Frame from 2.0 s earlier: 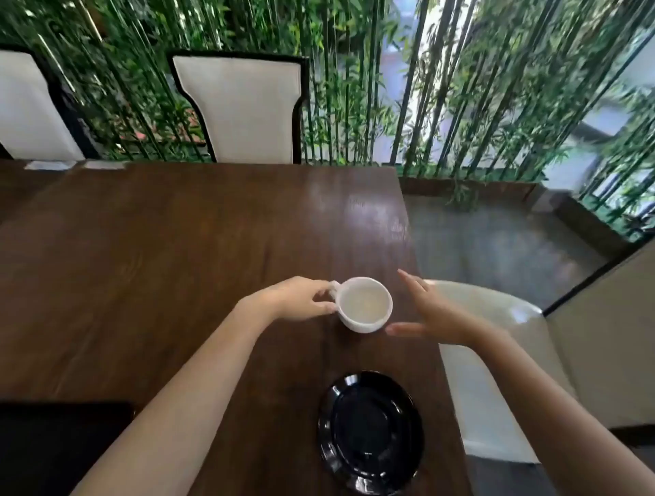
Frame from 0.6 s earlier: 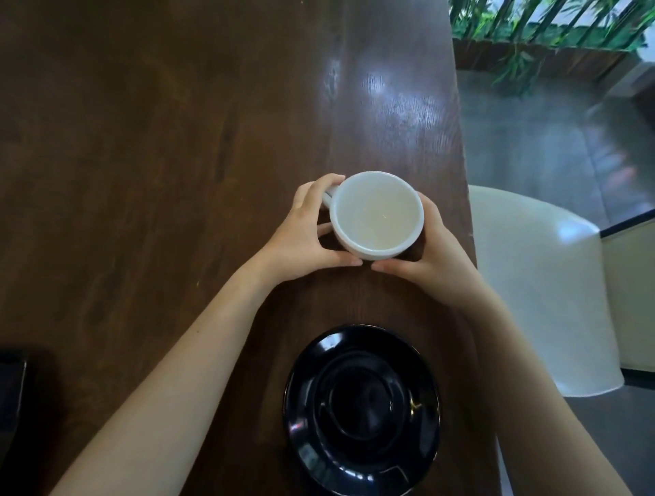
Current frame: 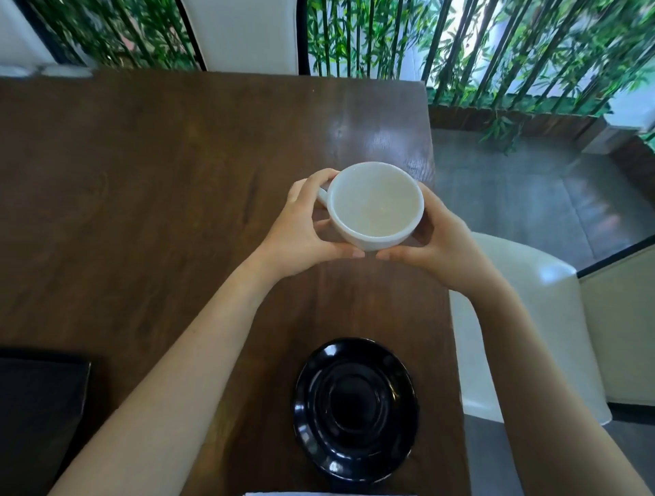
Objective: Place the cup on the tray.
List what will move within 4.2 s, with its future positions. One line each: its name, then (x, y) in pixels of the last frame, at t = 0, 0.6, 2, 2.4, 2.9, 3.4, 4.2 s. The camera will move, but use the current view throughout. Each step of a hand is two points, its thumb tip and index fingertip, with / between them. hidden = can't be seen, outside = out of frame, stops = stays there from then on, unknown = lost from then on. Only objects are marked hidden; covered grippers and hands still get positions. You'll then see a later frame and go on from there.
white cup: (375, 205) (181, 125) outside outside outside outside outside
left hand: (362, 253)/(345, 176) (190, 234)/(114, 54) outside outside outside outside outside
right hand: (376, 254)/(391, 181) (205, 244)/(248, 75) outside outside outside outside outside

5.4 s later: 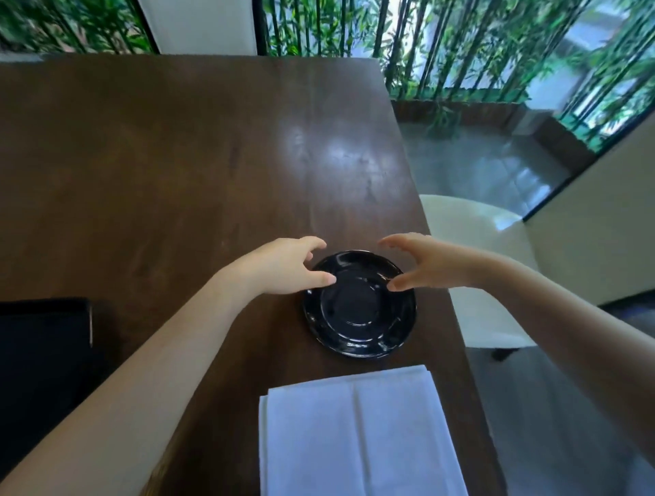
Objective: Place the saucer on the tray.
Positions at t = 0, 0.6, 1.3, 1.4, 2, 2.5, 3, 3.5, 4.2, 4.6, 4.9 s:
black saucer: (359, 303) (360, 303) (326, 294) (309, 295) (129, 333) outside outside outside outside stops
left hand: (335, 274)/(328, 239) (332, 296)/(320, 250) (285, 304)/(278, 250) (267, 306)/(259, 249) (78, 363)/(42, 296) outside outside outside outside outside (100, 362)/(90, 287)
right hand: (384, 285)/(376, 237) (391, 310)/(384, 252) (368, 291)/(349, 239) (354, 291)/(332, 238) (194, 308)/(153, 254) (34, 340)/outside (12, 350)/outside outside outside (41, 382)/(37, 298) (189, 376)/(175, 281)

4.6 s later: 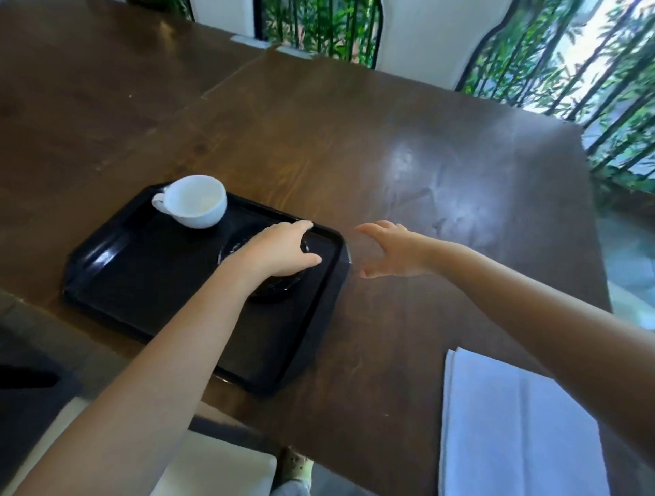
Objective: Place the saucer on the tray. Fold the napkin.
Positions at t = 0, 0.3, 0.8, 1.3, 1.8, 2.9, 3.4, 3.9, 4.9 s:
white napkin: (522, 430) (522, 430) (522, 430) (499, 424) (519, 415) (537, 413) (531, 381) (508, 377) (518, 382)
left hand: (321, 254)/(313, 217) (426, 274)/(413, 230) (552, 384)/(529, 331) (536, 452)/(521, 389) (518, 421)/(557, 384) (482, 449)/(489, 444) (479, 335)/(480, 337) (470, 334)/(467, 317) (547, 356)/(538, 319)
right hand: (356, 273)/(354, 223) (462, 307)/(455, 246) (587, 404)/(567, 347) (568, 441)/(559, 390) outside/(593, 479) outside (635, 382)/(619, 375) (594, 366)/(599, 349) (574, 381)/(574, 349)

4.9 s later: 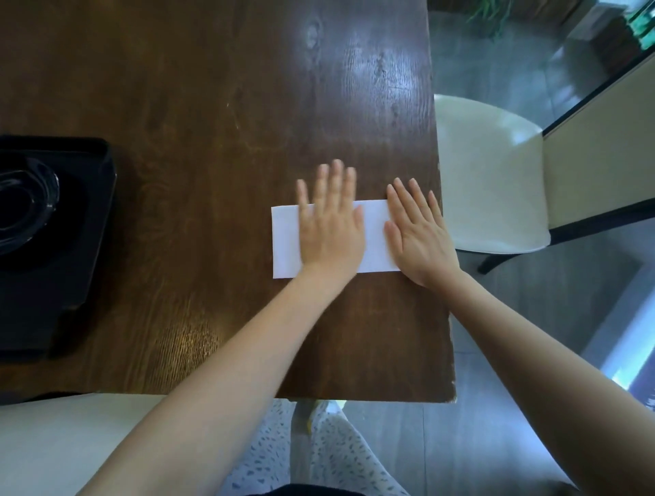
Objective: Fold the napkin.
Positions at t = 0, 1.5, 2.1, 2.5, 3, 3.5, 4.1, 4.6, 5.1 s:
white napkin: (353, 238) (331, 293) (321, 373) (316, 333) (327, 272) (321, 267) (324, 267) (322, 269) (280, 274)
left hand: (355, 204)/(343, 167) (306, 346)/(305, 281) (244, 383)/(262, 365) (228, 288)/(241, 290) (277, 266)/(270, 221) (316, 280)/(324, 247) (307, 260)/(320, 225) (308, 255)/(324, 226) (248, 221)/(258, 196)
right hand: (390, 219)/(394, 186) (390, 297)/(375, 260) (406, 397)/(371, 359) (399, 311)/(390, 327) (393, 253)/(392, 255) (375, 237)/(376, 229) (385, 239)/(379, 233) (373, 234)/(368, 231) (316, 229)/(323, 223)

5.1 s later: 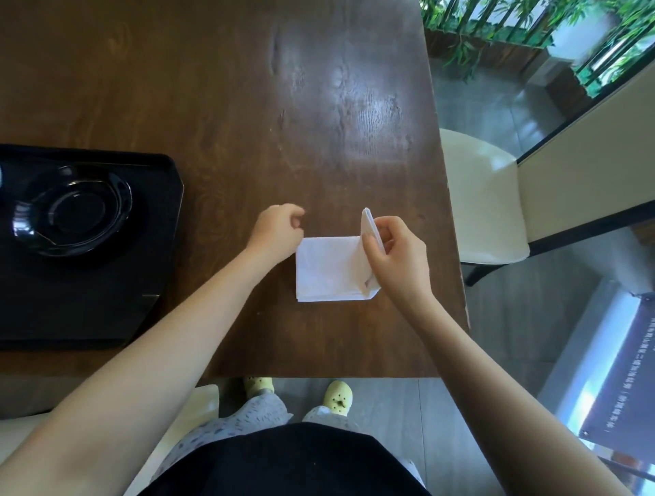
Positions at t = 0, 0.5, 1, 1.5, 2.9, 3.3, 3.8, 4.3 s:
white napkin: (338, 267) (332, 265) (322, 269) (333, 265) (342, 269) (343, 269) (344, 270) (368, 224)
left hand: (296, 227)/(302, 207) (294, 270)/(300, 246) (280, 252)/(283, 231) (337, 261)/(325, 231) (334, 265)/(325, 232) (335, 266)/(325, 231) (363, 301)/(337, 247) (352, 222)/(349, 216)
right hand: (367, 230)/(370, 226) (313, 257)/(318, 251) (332, 246)/(325, 238) (337, 263)/(348, 230) (362, 236)/(358, 234) (353, 227)/(354, 235) (358, 235)/(359, 247) (397, 177)/(382, 194)

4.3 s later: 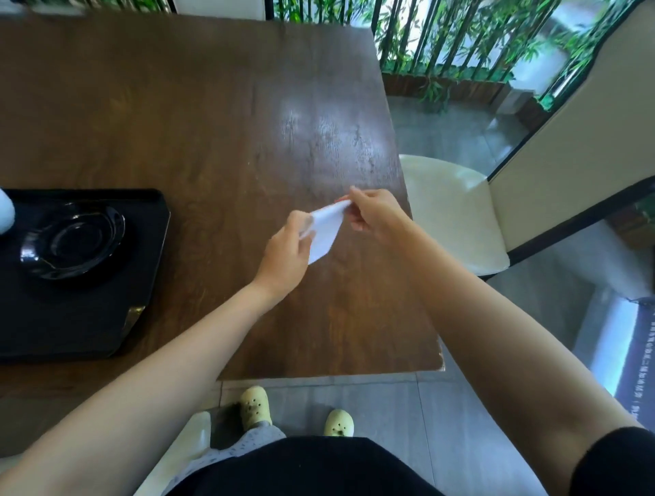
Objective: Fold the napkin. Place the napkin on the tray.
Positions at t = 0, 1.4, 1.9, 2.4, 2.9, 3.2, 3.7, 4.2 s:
white napkin: (324, 230) (110, 54) outside outside (6, 319) (8, 321) outside outside
left hand: (310, 229)/(308, 224) outside/(45, 48) outside outside outside outside (2, 326)/outside outside
right hand: (349, 190)/(339, 206) outside/(179, 49) outside outside outside/(5, 276) (22, 305)/(6, 277) (30, 298)/(8, 284) (63, 260)/(47, 252)

